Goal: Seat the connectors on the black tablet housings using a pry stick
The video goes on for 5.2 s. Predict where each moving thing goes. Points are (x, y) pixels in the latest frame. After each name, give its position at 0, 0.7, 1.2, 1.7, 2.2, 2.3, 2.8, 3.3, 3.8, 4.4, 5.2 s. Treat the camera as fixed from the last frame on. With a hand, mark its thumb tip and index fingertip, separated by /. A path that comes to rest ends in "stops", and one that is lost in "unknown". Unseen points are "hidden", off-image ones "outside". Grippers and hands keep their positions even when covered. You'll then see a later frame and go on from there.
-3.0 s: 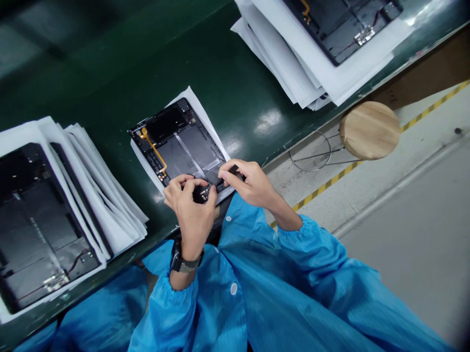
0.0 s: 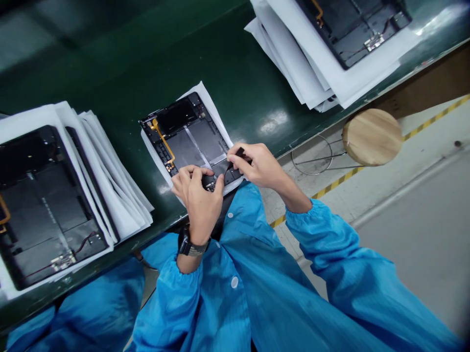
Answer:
black pry stick: (238, 154) (241, 151) (240, 152) (241, 150) (239, 151) (240, 151) (244, 157) (245, 157) (244, 158) (233, 168) (206, 184)
left hand: (219, 177)/(212, 176) (220, 175)/(211, 174) (221, 173)/(213, 172) (221, 173)/(213, 171) (221, 172)/(214, 169) (221, 172)/(213, 170) (222, 169)/(214, 169) (218, 170)/(212, 171) (179, 214)/(180, 210) (182, 207)/(182, 202) (180, 200)/(184, 199)
right hand: (229, 157)/(230, 163) (230, 154)/(233, 159) (229, 156)/(232, 161) (230, 155)/(233, 160) (229, 157)/(232, 162) (229, 158)/(233, 162) (235, 158)/(234, 164) (235, 160)/(235, 164) (236, 157)/(236, 163) (223, 170)/(224, 175) (195, 188)/(196, 194)

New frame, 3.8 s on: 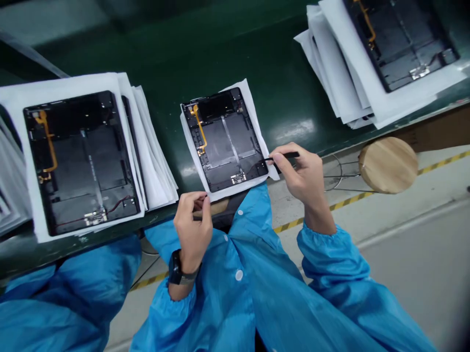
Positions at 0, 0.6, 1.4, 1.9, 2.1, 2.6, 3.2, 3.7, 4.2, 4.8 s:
black pry stick: (283, 156) (267, 164) (240, 173) (245, 170) (245, 169) (245, 168) (228, 174) (226, 174) (226, 175) (229, 173)
left hand: (206, 198)/(207, 195) (207, 192)/(208, 187) (207, 185)/(210, 185) (210, 185)/(213, 186) (209, 184)/(213, 185) (209, 184)/(214, 187) (206, 188)/(208, 188) (204, 191)/(205, 191) (207, 188)/(206, 191) (207, 186)/(207, 185)
right hand: (275, 154)/(271, 160) (257, 164)/(255, 170) (229, 176)/(229, 182) (235, 171)/(234, 177) (235, 171)/(234, 176) (233, 170)/(232, 175) (217, 176)/(218, 182) stops

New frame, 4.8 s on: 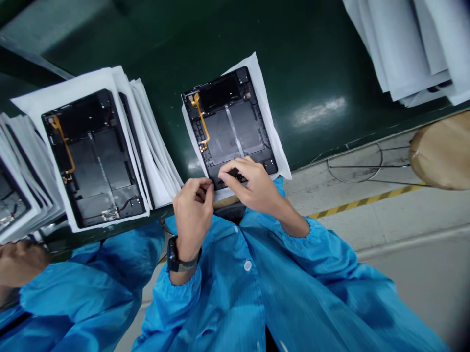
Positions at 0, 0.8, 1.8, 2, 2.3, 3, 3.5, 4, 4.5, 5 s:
left hand: (212, 185)/(211, 183) (212, 185)/(212, 184) (214, 183)/(209, 182) (214, 183)/(210, 178) (215, 183)/(206, 176) (215, 184)/(206, 174) (214, 182)/(204, 175) (214, 182)/(204, 175) (214, 183)/(205, 176) (211, 185)/(212, 184)

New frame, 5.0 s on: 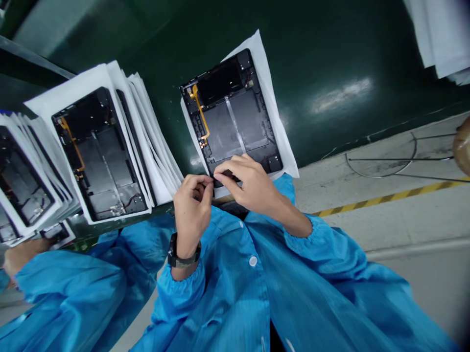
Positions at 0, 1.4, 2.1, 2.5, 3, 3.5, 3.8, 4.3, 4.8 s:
left hand: (212, 183)/(213, 182) (215, 181)/(206, 178) (214, 182)/(206, 175) (213, 181)/(206, 172) (214, 181)/(203, 173) stops

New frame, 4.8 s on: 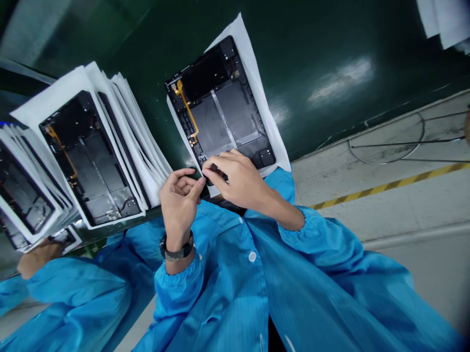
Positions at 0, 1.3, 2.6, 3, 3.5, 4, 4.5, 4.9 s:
left hand: (206, 177)/(194, 172) (205, 177)/(194, 173) (205, 177)/(194, 173) (204, 177)/(194, 173) (204, 178)/(199, 176) (205, 181)/(206, 180) stops

